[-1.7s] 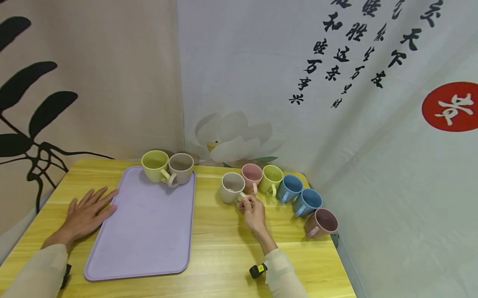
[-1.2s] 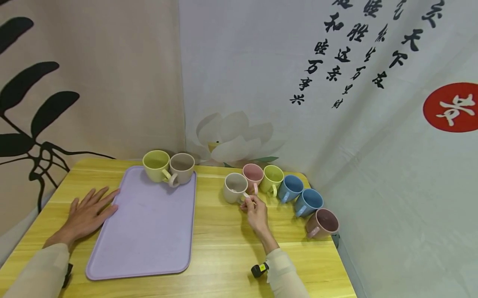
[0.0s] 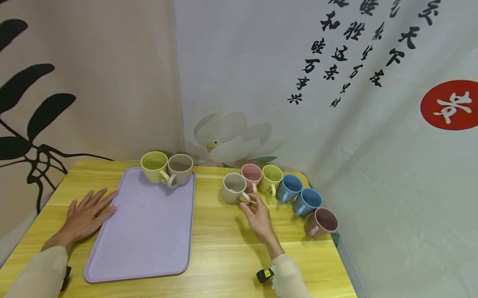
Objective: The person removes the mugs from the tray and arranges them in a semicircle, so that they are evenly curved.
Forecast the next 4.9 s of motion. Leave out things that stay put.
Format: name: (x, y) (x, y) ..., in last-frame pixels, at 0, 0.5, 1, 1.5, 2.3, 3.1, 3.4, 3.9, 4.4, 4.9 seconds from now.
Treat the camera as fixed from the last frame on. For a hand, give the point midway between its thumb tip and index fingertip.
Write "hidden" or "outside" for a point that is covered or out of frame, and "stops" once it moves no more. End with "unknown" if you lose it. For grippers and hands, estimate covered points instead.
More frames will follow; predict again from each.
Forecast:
right hand: (240, 198) (242, 197) (232, 189) (202, 191) (173, 191) (163, 186) (162, 187) (169, 188) (176, 186) (180, 188)

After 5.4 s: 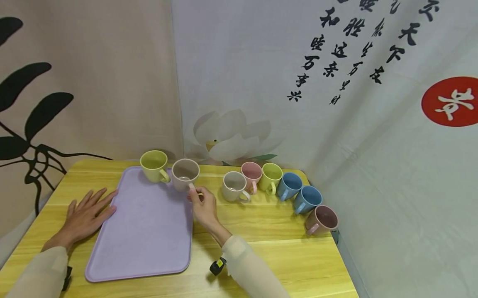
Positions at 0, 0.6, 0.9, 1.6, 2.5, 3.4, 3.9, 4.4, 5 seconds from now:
beige mug: (185, 175) (193, 181) (199, 186) (215, 196) (220, 202) stops
right hand: (186, 191) (198, 198) (206, 203) (225, 208) (232, 212) (234, 208) (232, 208) (234, 207) (234, 200)

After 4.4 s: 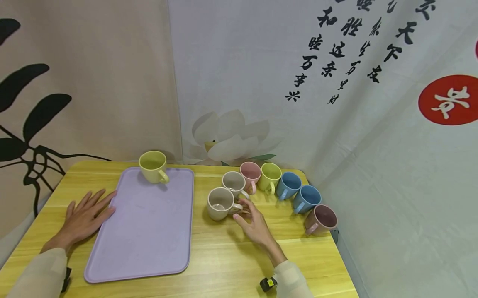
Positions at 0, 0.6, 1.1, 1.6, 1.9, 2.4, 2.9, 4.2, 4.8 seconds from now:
yellow-green mug: (153, 166) (153, 166) (153, 166) (153, 166) (153, 166) (153, 166) (153, 166) (156, 170) (157, 177)
right hand: (233, 206) (233, 200) (214, 195) (184, 193) (172, 189) (165, 180) (162, 178) (156, 185) (161, 189)

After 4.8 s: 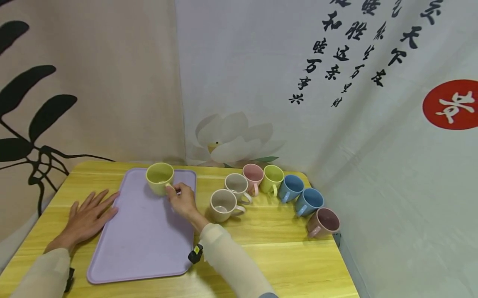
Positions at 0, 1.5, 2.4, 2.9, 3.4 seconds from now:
yellow-green mug: (161, 178) (174, 212) (213, 231) (224, 232) (226, 231)
right hand: (164, 190) (188, 224) (228, 236) (238, 237) (240, 237)

